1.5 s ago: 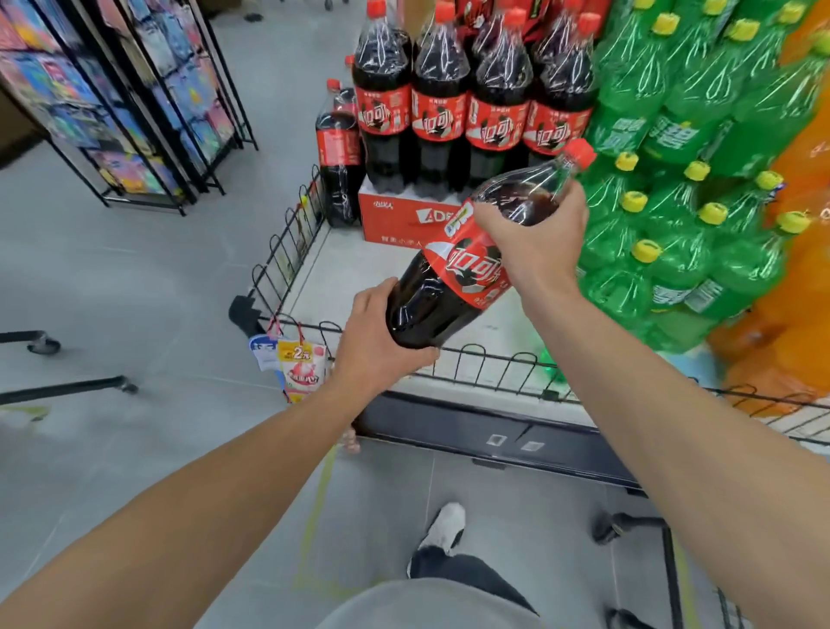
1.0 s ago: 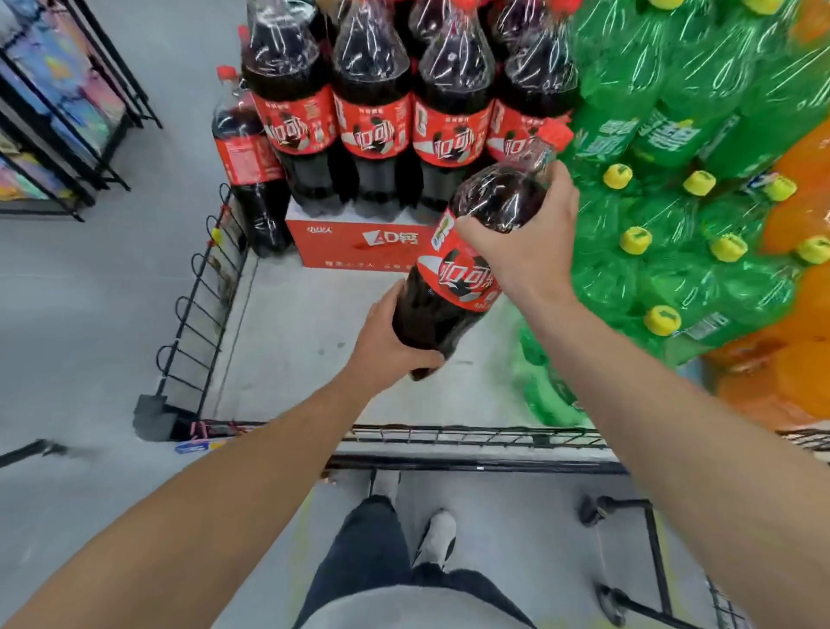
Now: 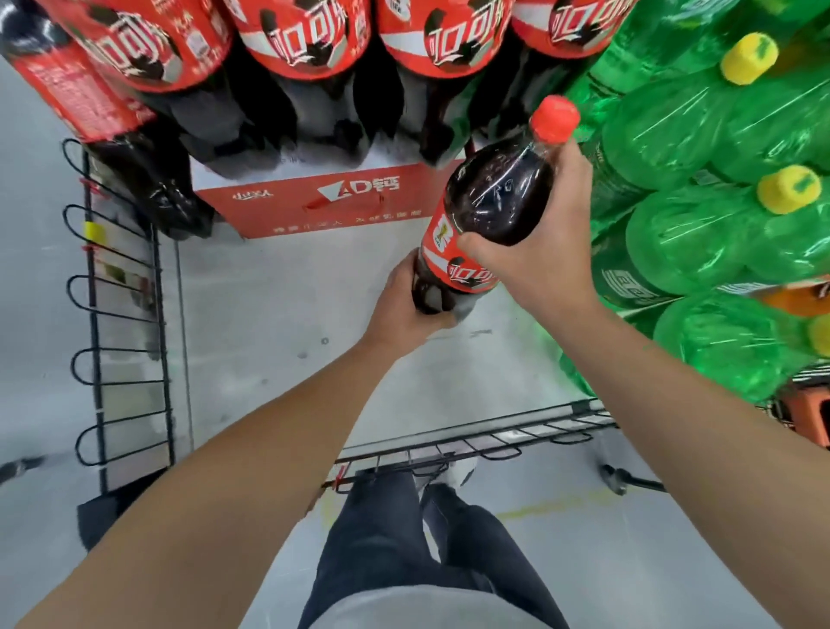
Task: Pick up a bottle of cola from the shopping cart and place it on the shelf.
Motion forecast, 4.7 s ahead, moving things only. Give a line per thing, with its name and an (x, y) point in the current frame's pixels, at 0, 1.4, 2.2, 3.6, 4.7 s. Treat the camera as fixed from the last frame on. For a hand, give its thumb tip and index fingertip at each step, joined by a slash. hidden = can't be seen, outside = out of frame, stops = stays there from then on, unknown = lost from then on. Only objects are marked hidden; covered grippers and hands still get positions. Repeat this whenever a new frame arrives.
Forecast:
large cola bottle with red label: (480, 227) (529, 180) (522, 200) (522, 200) hidden
left hand: (465, 319)/(437, 262) (538, 203)/(496, 139) (473, 348)/(457, 275) outside outside
right hand: (463, 235)/(542, 144) (570, 195)/(585, 101) (556, 376)/(573, 298) outside outside

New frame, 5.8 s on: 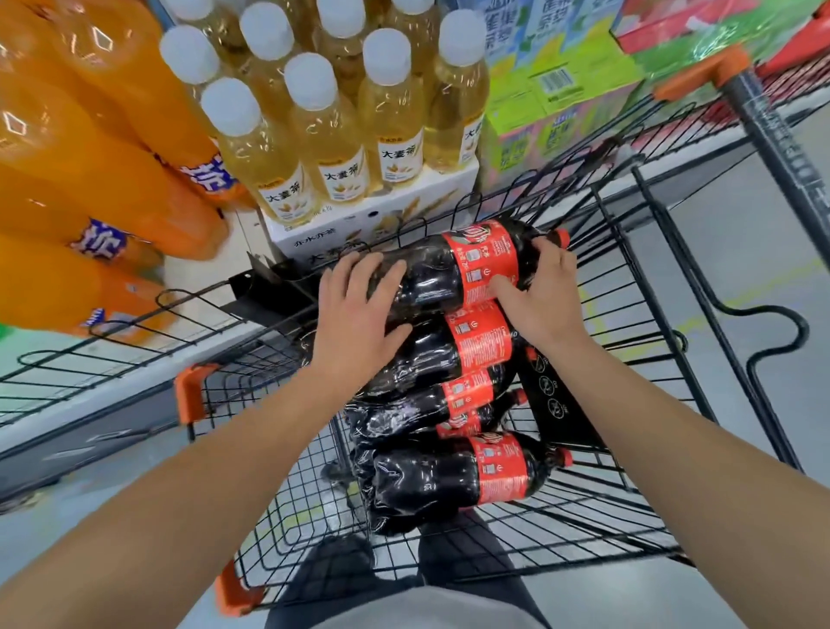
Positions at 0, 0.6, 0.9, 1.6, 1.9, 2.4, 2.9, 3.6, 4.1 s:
large cola bottle with red label: (454, 268) (450, 270) (451, 269) (449, 272) (428, 305) (287, 479) outside outside outside
left hand: (407, 323)/(391, 266) (412, 322)/(391, 255) (411, 301)/(357, 253) (402, 316)/(329, 265) (369, 378)/(312, 303) (218, 588)/(172, 487) outside outside outside
right hand: (494, 278)/(535, 241) (488, 205)/(538, 251) (484, 214)/(534, 248) (485, 221)/(532, 238) (453, 257)/(527, 247) (286, 455)/(408, 394) outside/(160, 623) outside outside

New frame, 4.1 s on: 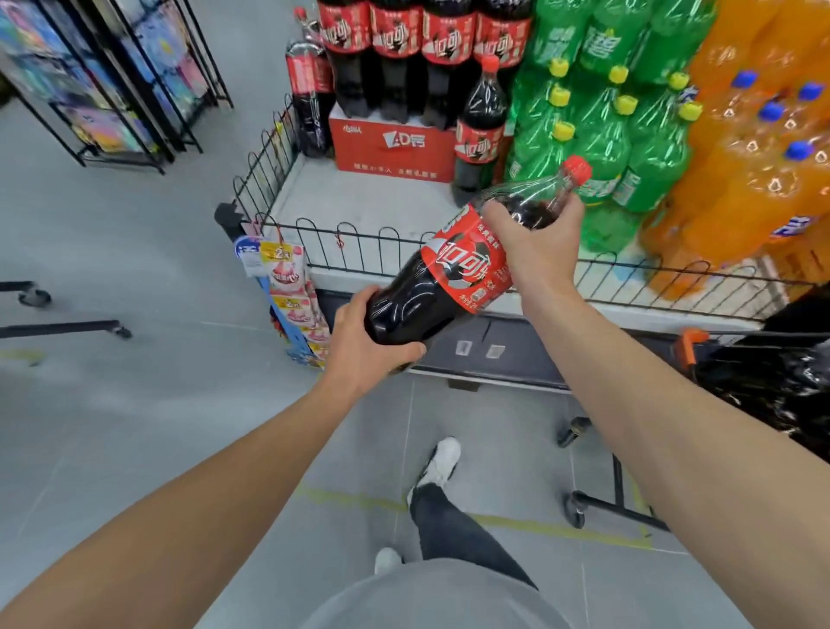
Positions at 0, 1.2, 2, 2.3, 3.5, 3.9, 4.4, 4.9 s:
large cola bottle with red label: (463, 262) (411, 107) (396, 106) (392, 108) (411, 91) (416, 93) (410, 90) (413, 107)
left hand: (424, 349)/(384, 288) (395, 190)/(384, 175) (388, 172)/(393, 156) (396, 132)/(405, 109) (417, 108)/(413, 91) (420, 116)/(416, 94) (403, 123)/(406, 105) (410, 207)/(416, 170)
right hand: (484, 200)/(536, 192) (415, 91)/(463, 88) (403, 128)/(438, 101) (394, 137)/(429, 111) (424, 133)/(453, 98) (432, 129)/(454, 97) (425, 137)/(444, 118) (442, 223)/(466, 181)

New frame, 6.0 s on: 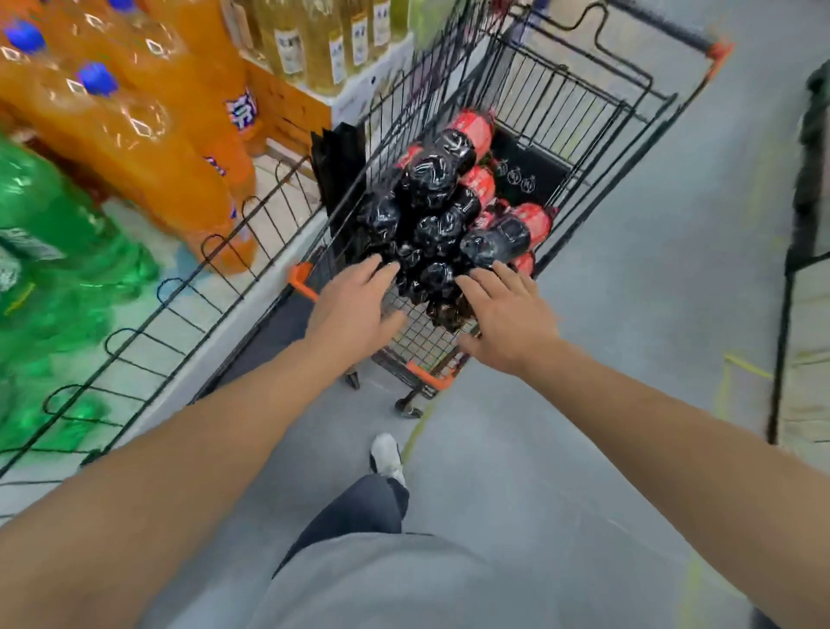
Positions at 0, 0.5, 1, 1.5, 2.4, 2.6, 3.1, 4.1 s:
large cola bottle with red label: (447, 156) (447, 156) (447, 156) (449, 161) (446, 170) (449, 166) (435, 149) (342, 280)
left hand: (402, 309)/(391, 258) (449, 184)/(432, 145) (466, 164)/(423, 137) (463, 175)/(434, 147) (464, 174)/(413, 155) (465, 177)/(417, 155) (458, 205)/(399, 178) (424, 374)/(354, 381)
right hand: (454, 330)/(459, 269) (484, 194)/(489, 149) (498, 159)/(487, 128) (485, 145)/(487, 122) (448, 105)/(474, 133) (456, 95)/(470, 127) (443, 75)/(459, 78) (348, 228)/(355, 143)

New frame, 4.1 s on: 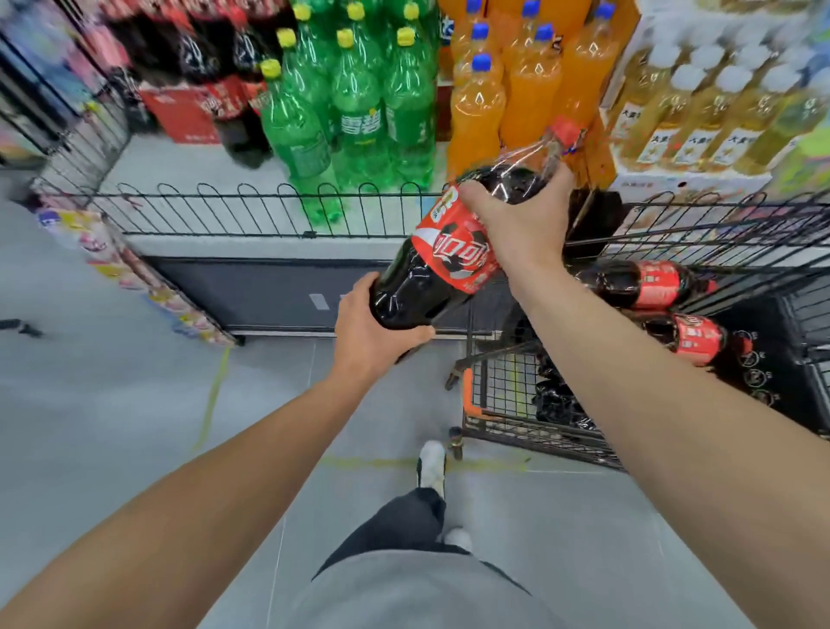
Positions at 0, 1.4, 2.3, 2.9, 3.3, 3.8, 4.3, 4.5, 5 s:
large cola bottle with red label: (460, 243) (86, 177) (129, 65) (138, 101) (108, 92) (97, 89) (115, 82) (113, 71) (135, 57)
left hand: (431, 331)/(394, 283) (72, 257)/(56, 222) (134, 136)/(129, 118) (137, 157)/(158, 156) (132, 151)/(143, 125) (118, 128)/(114, 81) (129, 112)/(136, 82) (126, 99)/(137, 75) (159, 93)/(155, 63)
right hand: (460, 181)/(535, 158) (3, 107)/(117, 98) (79, 11)/(142, 2) (109, 73)/(147, 63) (102, 82)/(147, 65) (103, 95)/(119, 57) (123, 95)/(141, 60) (124, 88)/(142, 54) (151, 74)/(163, 33)

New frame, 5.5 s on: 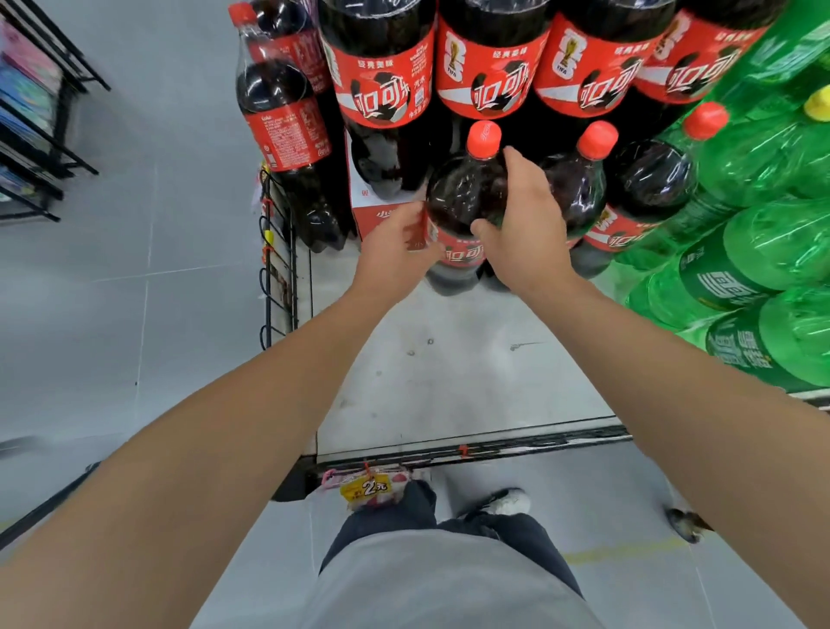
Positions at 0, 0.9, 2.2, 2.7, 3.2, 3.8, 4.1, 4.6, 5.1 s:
large cola bottle with red label: (463, 214) (583, 388) hidden hidden hidden hidden hidden hidden hidden
left hand: (437, 253)/(430, 211) (543, 540)/(511, 459) outside outside outside outside outside outside outside
right hand: (479, 225)/(508, 153) (617, 520)/(621, 426) outside outside outside outside outside outside outside

